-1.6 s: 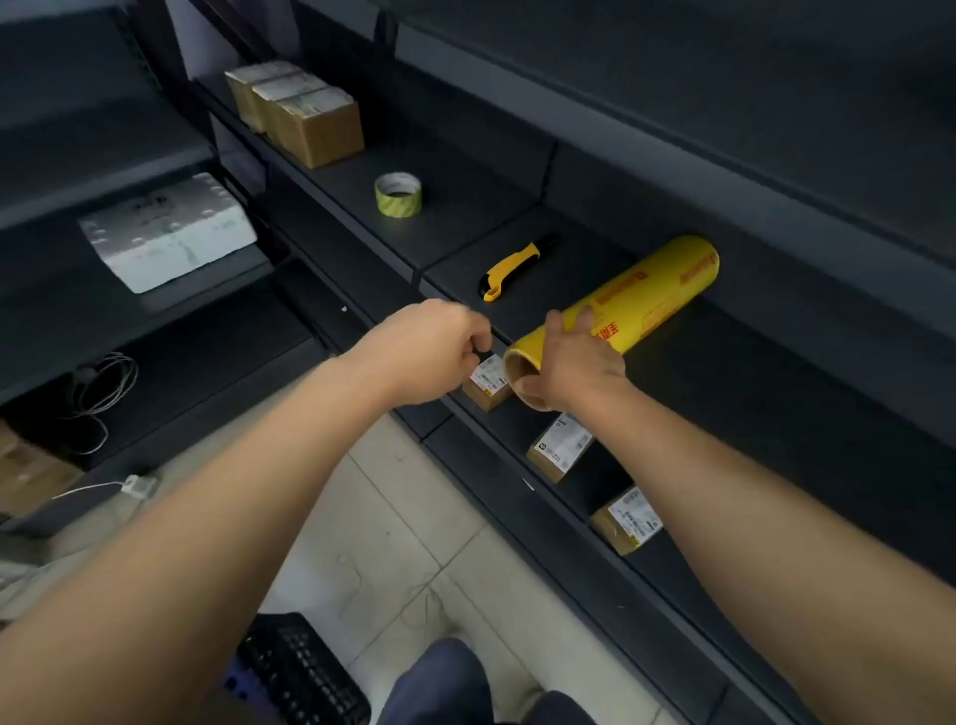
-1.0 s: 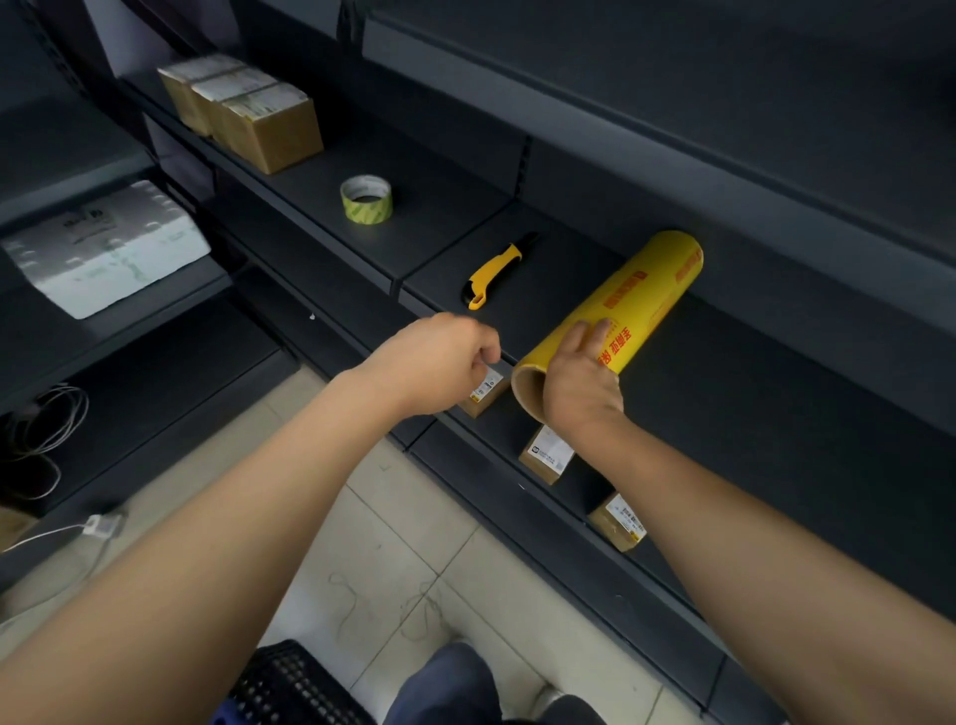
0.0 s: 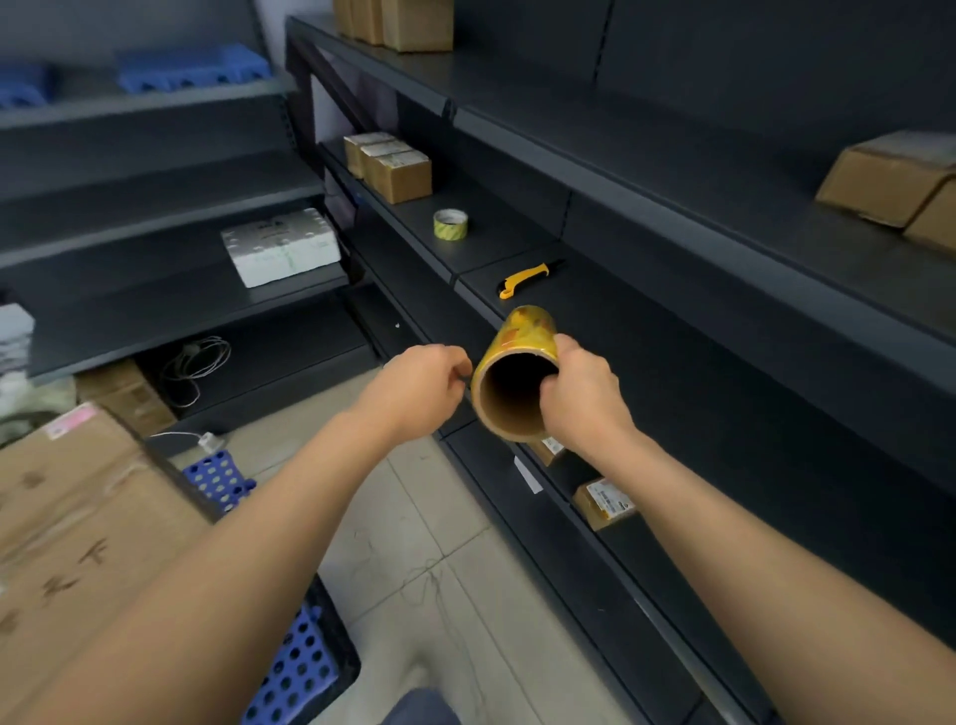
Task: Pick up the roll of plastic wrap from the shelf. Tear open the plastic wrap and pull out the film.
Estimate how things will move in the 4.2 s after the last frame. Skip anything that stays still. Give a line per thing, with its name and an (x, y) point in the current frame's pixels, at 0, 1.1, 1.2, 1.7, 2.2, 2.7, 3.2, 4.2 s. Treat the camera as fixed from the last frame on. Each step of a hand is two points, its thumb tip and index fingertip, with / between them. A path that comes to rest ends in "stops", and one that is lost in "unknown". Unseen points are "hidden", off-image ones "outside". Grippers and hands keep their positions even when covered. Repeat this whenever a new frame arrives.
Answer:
yellow roll of plastic wrap: (520, 371) (130, 466) (113, 488) outside (17, 574) outside outside (77, 672)
left hand: (456, 374)/(472, 375) outside outside outside outside outside outside outside
right hand: (556, 368)/(551, 348) (289, 446)/(245, 428) (257, 457)/(216, 440) (150, 417)/(189, 418) (208, 454)/(219, 451) (169, 475)/(153, 477) (45, 410)/(6, 431) outside/(44, 423)

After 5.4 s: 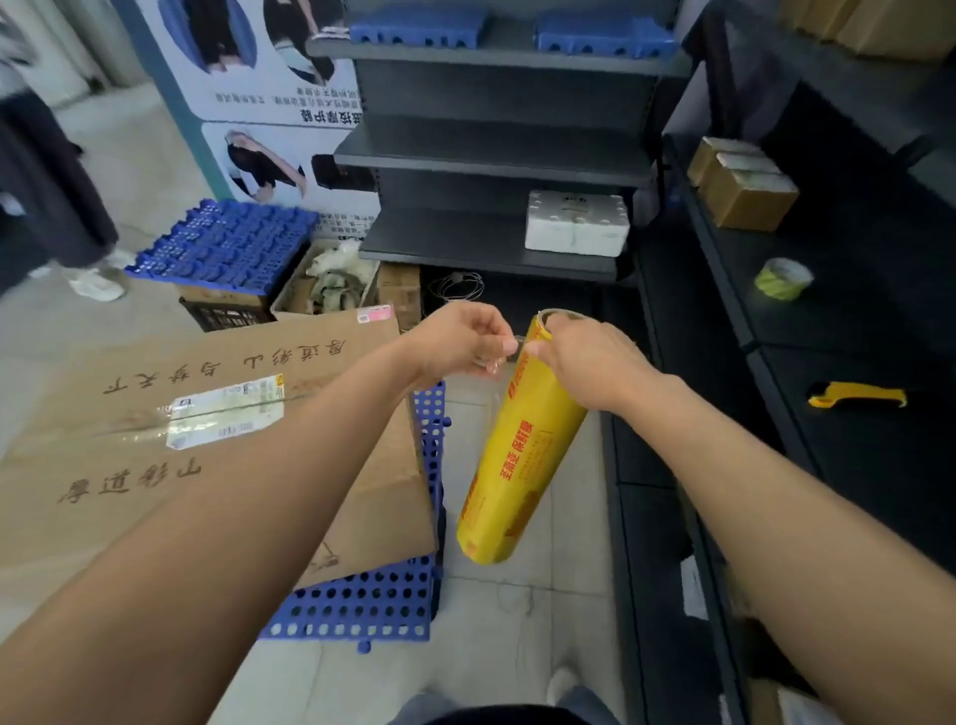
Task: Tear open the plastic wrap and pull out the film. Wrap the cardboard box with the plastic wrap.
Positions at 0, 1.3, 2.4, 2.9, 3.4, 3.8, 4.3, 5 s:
yellow roll of plastic wrap: (523, 439) (474, 364) (485, 340) (493, 338) (501, 311) (479, 303) (461, 328) (484, 310)
left hand: (513, 349)/(508, 348) (384, 337)/(385, 332) (444, 374)/(451, 365) (464, 350)/(467, 347) (457, 356)/(462, 347) (452, 347)/(458, 338) (450, 388)/(455, 379) (454, 387)/(459, 377)
right hand: (526, 337)/(549, 336) (420, 326)/(402, 315) (453, 340)/(448, 326) (458, 327)/(443, 326) (456, 312)/(446, 303) (444, 292)/(434, 297) (472, 326)/(450, 322) (459, 304)/(416, 304)

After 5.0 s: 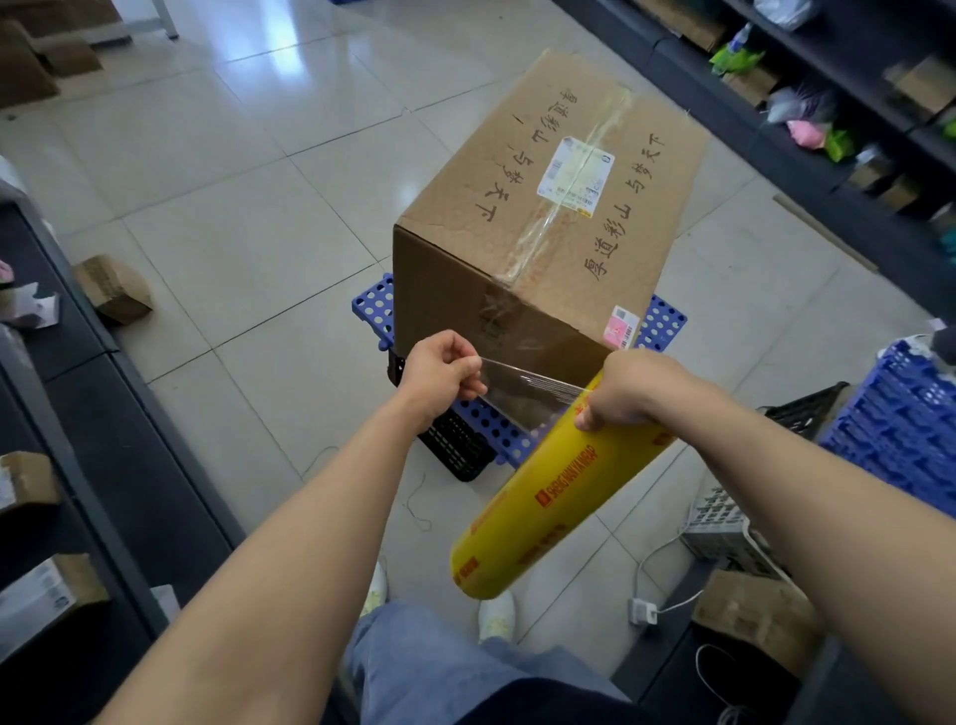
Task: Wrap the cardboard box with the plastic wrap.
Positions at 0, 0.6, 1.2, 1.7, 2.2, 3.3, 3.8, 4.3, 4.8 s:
yellow roll of plastic wrap: (556, 487) (580, 475) (564, 477) (487, 447) (497, 458) (532, 497) (558, 514) (570, 524) (589, 536)
left hand: (472, 361)/(474, 363) (510, 335)/(513, 340) (554, 330)/(554, 333) (578, 291)/(576, 298) (490, 268)/(485, 271) (502, 430)/(511, 427) (526, 448)/(530, 450) (532, 458)/(538, 456) (551, 470)/(561, 474)
right hand: (569, 420)/(612, 385) (594, 394)/(627, 361) (620, 433)/(614, 407) (553, 381)/(551, 355) (517, 343)/(498, 338) (554, 382)/(551, 390) (587, 394)/(590, 404) (609, 412)/(607, 417) (618, 422)/(620, 432)

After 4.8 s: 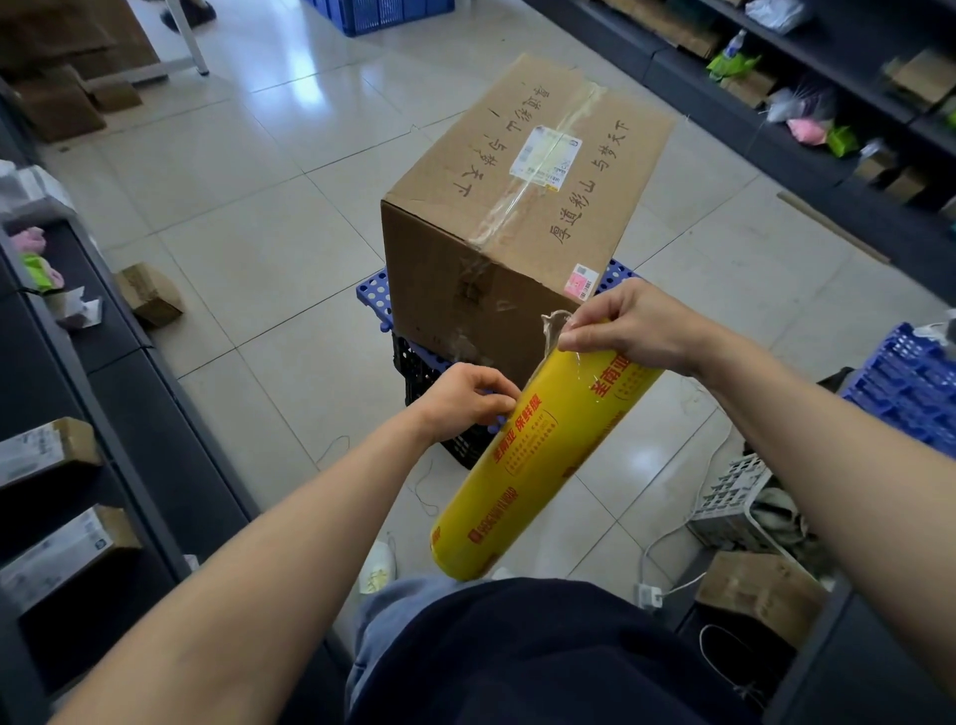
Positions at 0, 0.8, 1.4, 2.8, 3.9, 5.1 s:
yellow roll of plastic wrap: (541, 445) (551, 434) (544, 433) (566, 422) (580, 373) (497, 372)
left hand: (514, 401)/(523, 403) (505, 411)/(515, 407) (476, 433)/(472, 421) (440, 454)/(441, 464) (433, 404)/(440, 412) (500, 329)/(513, 312)
right hand: (555, 337)/(555, 343) (586, 317)/(588, 325) (586, 327)/(588, 333) (608, 325)/(613, 334) (595, 271)/(605, 275) (491, 306)/(509, 310)

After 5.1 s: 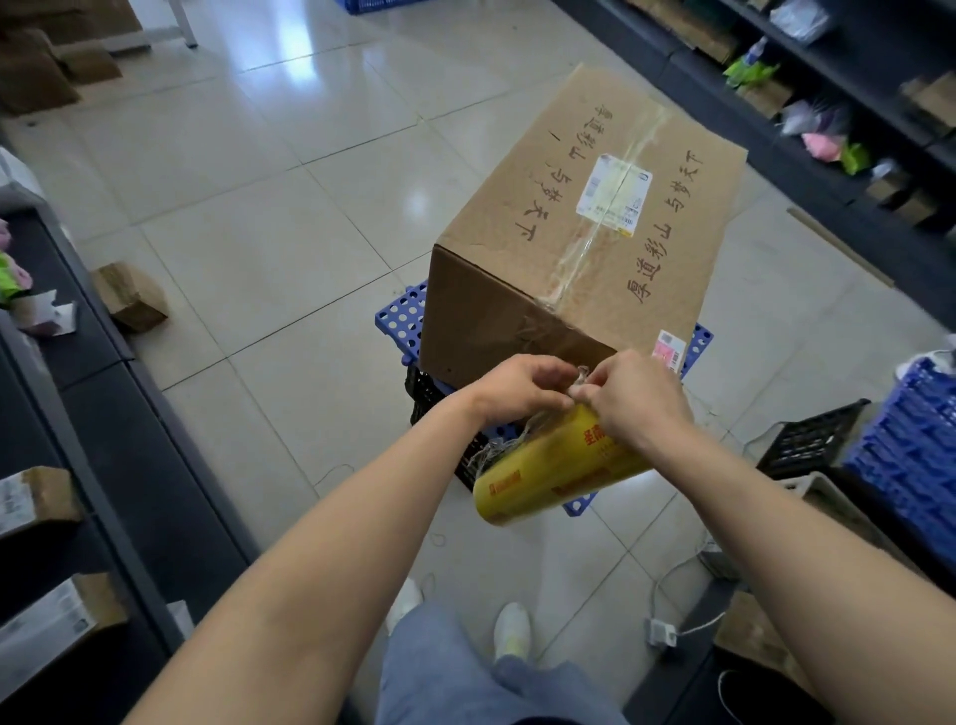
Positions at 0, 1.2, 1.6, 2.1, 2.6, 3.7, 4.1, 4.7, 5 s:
yellow roll of plastic wrap: (568, 456) (580, 429) (577, 429) (563, 435) (609, 458) stops
left hand: (572, 405)/(583, 380) (557, 359)/(546, 355) (557, 362)/(549, 352) (552, 357)/(546, 348) (546, 356)/(547, 345) (515, 406)/(524, 405) (538, 432)/(544, 427) (531, 424)/(537, 429) (503, 409)/(511, 415)
right hand: (567, 381)/(582, 382) (580, 365)/(607, 374) (567, 367)/(586, 371) (593, 404)/(603, 368) (646, 382)/(680, 348) (632, 375)/(675, 350) (634, 381)/(670, 357) (635, 383)/(669, 360) (642, 382)/(671, 360)

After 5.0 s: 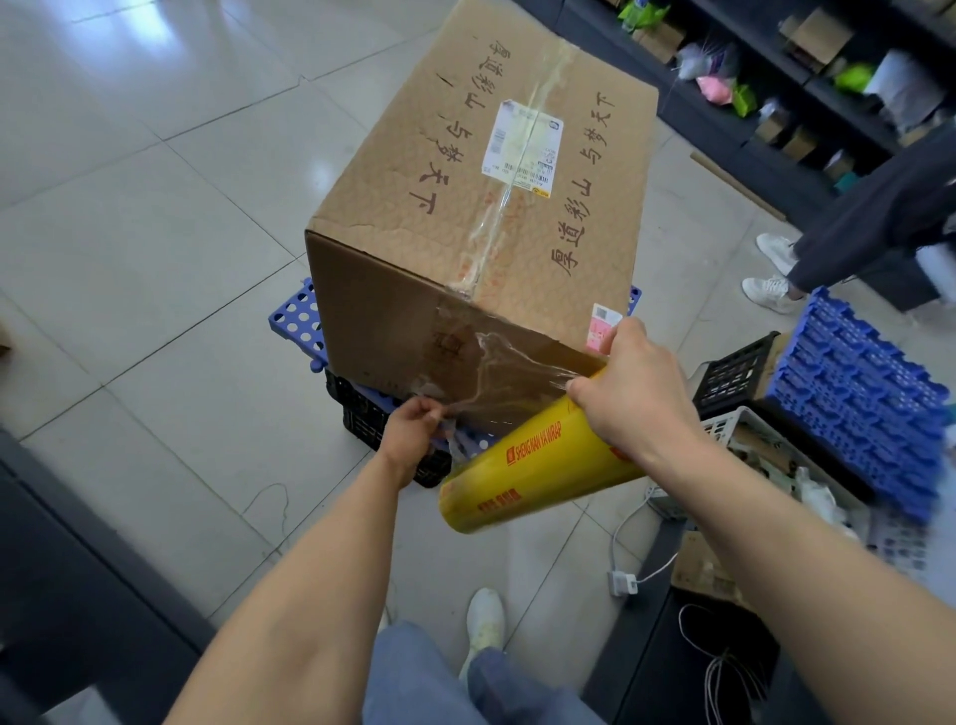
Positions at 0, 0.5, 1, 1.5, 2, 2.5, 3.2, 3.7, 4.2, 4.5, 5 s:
yellow roll of plastic wrap: (553, 459) (552, 456) (549, 455) (528, 440) (518, 447) (516, 444) (509, 448) (518, 455) (512, 446) stops
left hand: (434, 410)/(443, 416) (427, 453)/(467, 435) (440, 424)/(441, 431) (443, 413)/(444, 408) (471, 413)/(439, 404) (436, 416)/(441, 400) (469, 386)/(470, 381) (427, 385)/(438, 365) (436, 443)/(425, 457) (425, 449)/(417, 457) (450, 418)/(462, 403)
right hand: (581, 370)/(610, 339) (581, 370)/(607, 344) (567, 357)/(600, 341) (520, 377)/(557, 303) (537, 393)/(560, 331) (534, 381)/(556, 323) (531, 379)/(553, 324) (535, 384)/(558, 327) stops

